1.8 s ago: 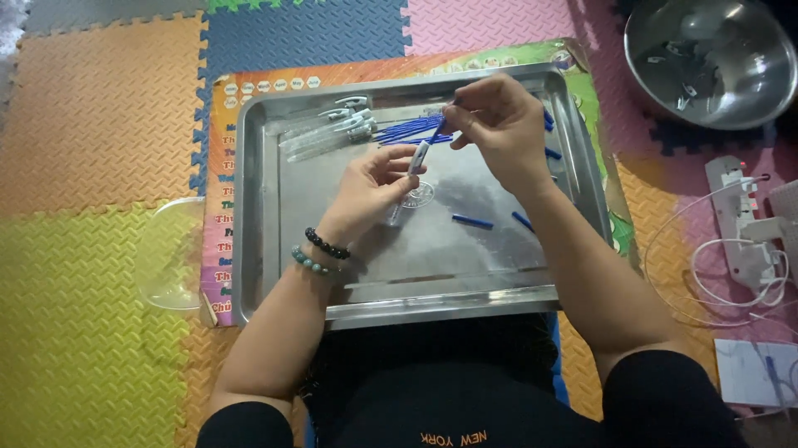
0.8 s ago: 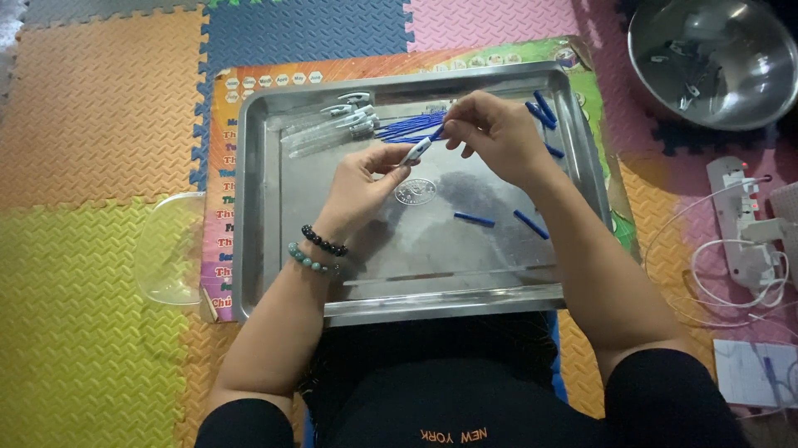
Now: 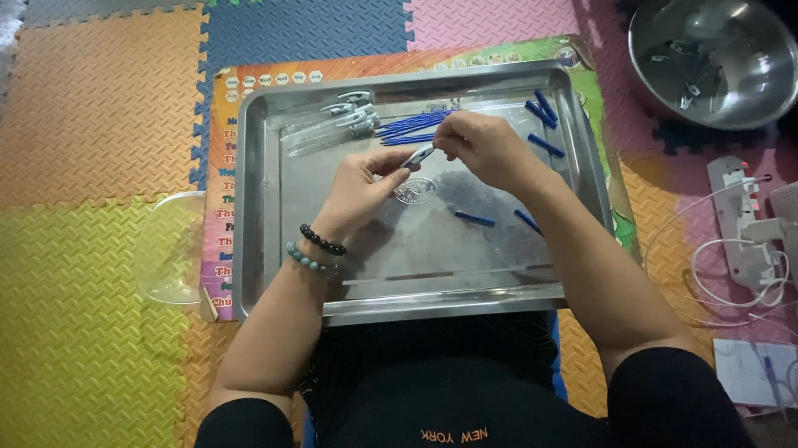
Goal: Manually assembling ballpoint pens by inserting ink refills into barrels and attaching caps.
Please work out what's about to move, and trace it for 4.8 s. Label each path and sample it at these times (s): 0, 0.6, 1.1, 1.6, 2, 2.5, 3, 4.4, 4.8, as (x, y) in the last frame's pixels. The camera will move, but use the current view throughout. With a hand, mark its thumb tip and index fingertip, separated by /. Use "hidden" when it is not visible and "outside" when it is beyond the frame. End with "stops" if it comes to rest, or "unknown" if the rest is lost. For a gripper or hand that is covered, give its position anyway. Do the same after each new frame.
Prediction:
right hand: (440, 140)/(440, 142) (451, 125)/(450, 125) (450, 126)/(449, 130) (452, 130)/(453, 131) (453, 125)/(453, 136) (454, 127)/(461, 141) (454, 129)/(456, 131) (452, 124)/(456, 135) (451, 134)/(449, 131)

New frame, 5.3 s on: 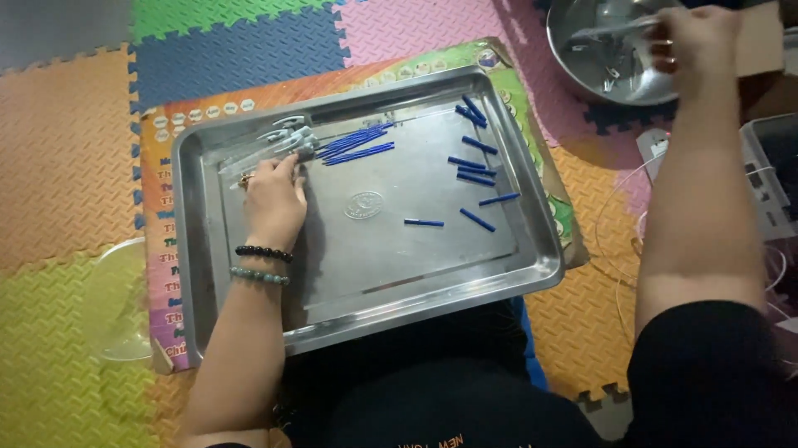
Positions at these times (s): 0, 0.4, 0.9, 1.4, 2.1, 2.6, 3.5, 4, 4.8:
clear pen barrel with white clip: hidden hidden hidden (290, 148) (357, 177) (346, 169) stops
left hand: (296, 183)/(294, 158) (291, 180)/(286, 150) (282, 180)/(290, 180) (291, 153)/(294, 138) (353, 178)/(358, 165) (343, 174)/(350, 158) (339, 170)/(342, 158) (343, 174)/(348, 161) (338, 170)/(341, 154)
right hand: (665, 15)/(668, 18) (577, 8)/(585, 14) (400, 123)/(394, 120) (402, 128)/(388, 116) (365, 148)/(367, 135) (413, 116)/(404, 104) (450, 152)/(445, 146) (444, 132)/(445, 125) (372, 158)/(355, 146)

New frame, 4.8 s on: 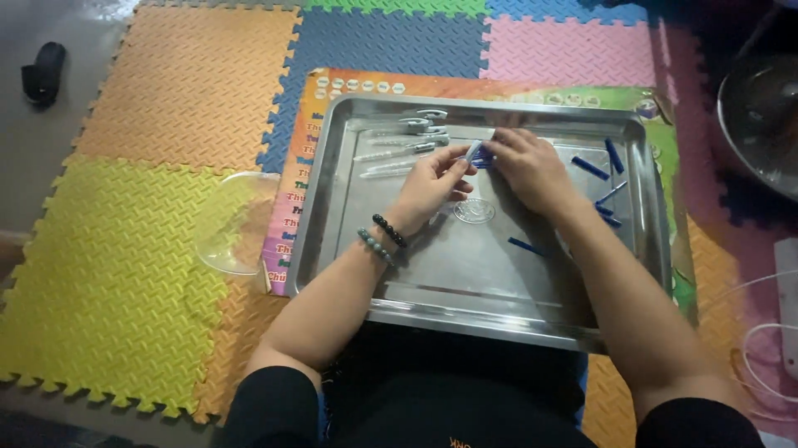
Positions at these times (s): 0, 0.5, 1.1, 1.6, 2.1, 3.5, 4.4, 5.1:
clear pen barrel with white clip: (468, 158) (471, 158) (477, 164) (480, 167) (470, 163) (476, 183) (464, 164) (460, 193)
thin blue ink refill: hidden (501, 154) (520, 140) (516, 149) hidden hidden hidden hidden
left hand: (462, 160)/(468, 146) (468, 160)/(474, 145) (474, 172)/(485, 149) (476, 176)/(491, 155) (471, 157)/(475, 117) (480, 173)/(490, 155) (458, 145)/(461, 108) (470, 164)/(476, 145)
right hand: (496, 158)/(484, 143) (513, 157)/(513, 152) (542, 132)/(534, 130) (541, 135)/(525, 138) (526, 124)/(521, 113) (501, 151)/(502, 143) (535, 180)/(531, 175) (525, 181)/(529, 175)

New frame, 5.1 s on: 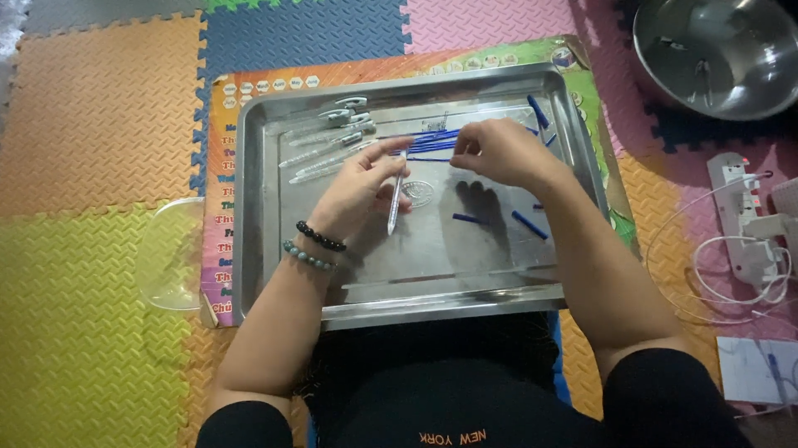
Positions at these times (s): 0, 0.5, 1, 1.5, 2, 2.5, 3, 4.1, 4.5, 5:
clear pen barrel with white clip: (398, 189) (370, 170) (340, 153) (331, 176) (347, 156) (382, 165) (382, 162) (412, 162) stops
thin blue ink refill: hidden hidden (391, 181) (366, 190) (375, 180) (418, 146) (419, 130) (450, 184) stops
left hand: (400, 159)/(404, 138) (393, 153)/(400, 154) (364, 138)/(383, 146) (353, 138)/(368, 126) (373, 163)/(362, 154) (398, 169)/(403, 168) (401, 164)/(402, 164) (417, 164)/(417, 142) stops
right hand: (457, 165)/(462, 157) (470, 180)/(471, 169) (459, 161)/(457, 156) (392, 163)/(389, 164) (405, 161)/(409, 162) (436, 123)/(438, 122) (445, 123)/(449, 114) (431, 129)/(432, 114) (424, 138)/(430, 126) (421, 142)/(425, 138)

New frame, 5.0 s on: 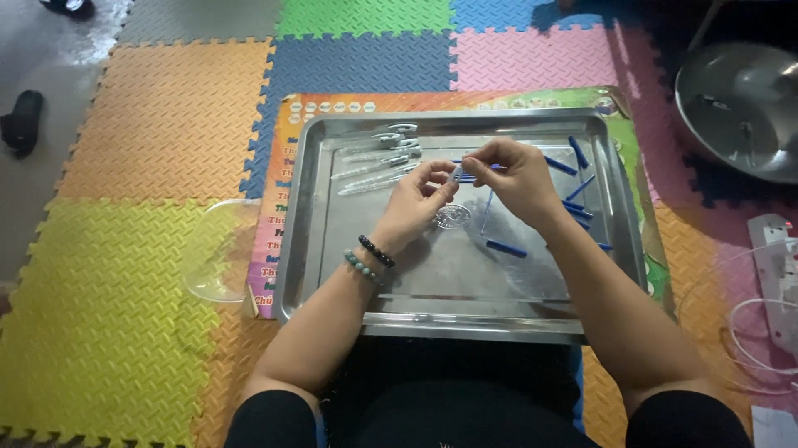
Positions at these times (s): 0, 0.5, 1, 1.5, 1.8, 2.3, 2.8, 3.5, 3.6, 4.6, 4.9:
clear pen barrel with white clip: (454, 178) (447, 178) (436, 194) (452, 201) (453, 203) (442, 190) (444, 198) (448, 199) (448, 199) (445, 204) (444, 207)
thin blue ink refill: (486, 209) (486, 209) (493, 173) (502, 129) (489, 141) hidden hidden hidden hidden hidden hidden
short blue pen plunger: (506, 249) (506, 249) (506, 249) (506, 249) (506, 249) (495, 203) (482, 151) (484, 148) (486, 148) (476, 160) (472, 163)
left hand: (457, 184)/(454, 166) (455, 178)/(452, 163) (436, 170)/(442, 156) (455, 190)/(465, 175) (458, 192)/(468, 177) (440, 166)/(450, 149) (448, 175)/(455, 157) (451, 179)/(459, 167) stops
right hand: (465, 164)/(468, 161) (478, 155)/(475, 150) (493, 183)/(499, 181) (519, 113)/(534, 90) (499, 133)/(509, 108) (504, 250)/(502, 235) (481, 163)/(477, 149) (490, 139)/(494, 125) (490, 138)/(496, 123) (480, 154)/(478, 143) (473, 163)/(475, 157)

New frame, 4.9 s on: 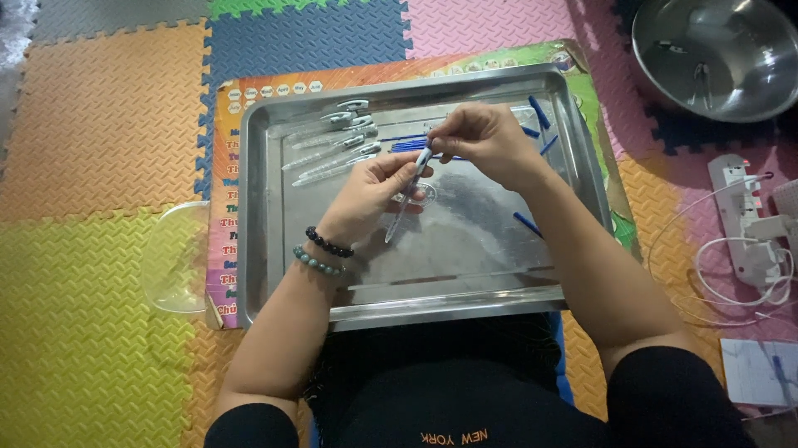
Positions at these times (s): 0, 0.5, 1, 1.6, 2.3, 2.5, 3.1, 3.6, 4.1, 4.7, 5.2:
clear pen barrel with white clip: (408, 192) (407, 193) (467, 131) (715, 39) hidden hidden hidden hidden hidden hidden hidden
clear pen barrel with white clip: (337, 167) (337, 167) (337, 167) (337, 167) (350, 156) (373, 152) (391, 156) (394, 159) (376, 166) (407, 180) (419, 185)
thin blue ink refill: hidden hidden hidden hidden hidden hidden hidden hidden (428, 156) (476, 97) (458, 124)
left hand: (414, 163)/(423, 151) (413, 164)/(424, 153) (404, 161)/(406, 156) (347, 176)/(352, 160) (347, 169)/(349, 162) (382, 170)/(380, 153) (397, 171)/(395, 155) (401, 176)/(396, 157) (388, 158)/(385, 142) (409, 186)/(418, 157) (417, 192)/(426, 162)
right hand: (433, 142)/(434, 136) (429, 142)/(433, 142) (499, 89)/(496, 95) outside (391, 177)/(395, 172) (416, 136)/(415, 130) (430, 133)/(428, 129) (429, 130)/(424, 124) (469, 157)/(467, 152) (522, 65)/(524, 56) (488, 87)/(494, 80)

